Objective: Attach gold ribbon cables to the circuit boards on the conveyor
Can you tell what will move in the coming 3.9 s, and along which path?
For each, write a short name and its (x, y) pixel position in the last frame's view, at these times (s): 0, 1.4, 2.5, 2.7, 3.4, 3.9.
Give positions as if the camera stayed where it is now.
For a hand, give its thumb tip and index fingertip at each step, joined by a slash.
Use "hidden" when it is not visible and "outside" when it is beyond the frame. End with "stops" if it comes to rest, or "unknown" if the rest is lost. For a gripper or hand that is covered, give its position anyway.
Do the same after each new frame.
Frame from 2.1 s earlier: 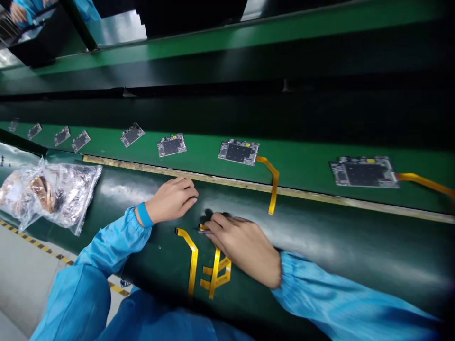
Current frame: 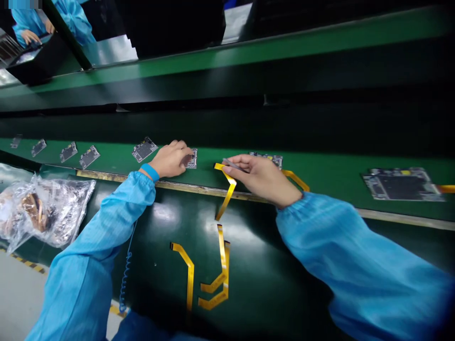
gold ribbon cable: (231, 188) (228, 182) (252, 184) (254, 186) (267, 190) (281, 185)
metal tweezers: (235, 165) (229, 159) (247, 160) (246, 159) (258, 162) (216, 235)
dark circuit board: (188, 158) (206, 159) (214, 158) (215, 158) (228, 161) (239, 162)
left hand: (182, 164)/(191, 156) (201, 169)/(204, 171) (235, 184)/(230, 166) (237, 183)/(232, 166) (223, 169)/(220, 164) (185, 163)/(190, 148)
right hand: (217, 167)/(219, 167) (220, 163)/(220, 163) (236, 160)/(234, 163) (236, 158)/(233, 162) (245, 162)/(247, 165) (213, 235)/(209, 236)

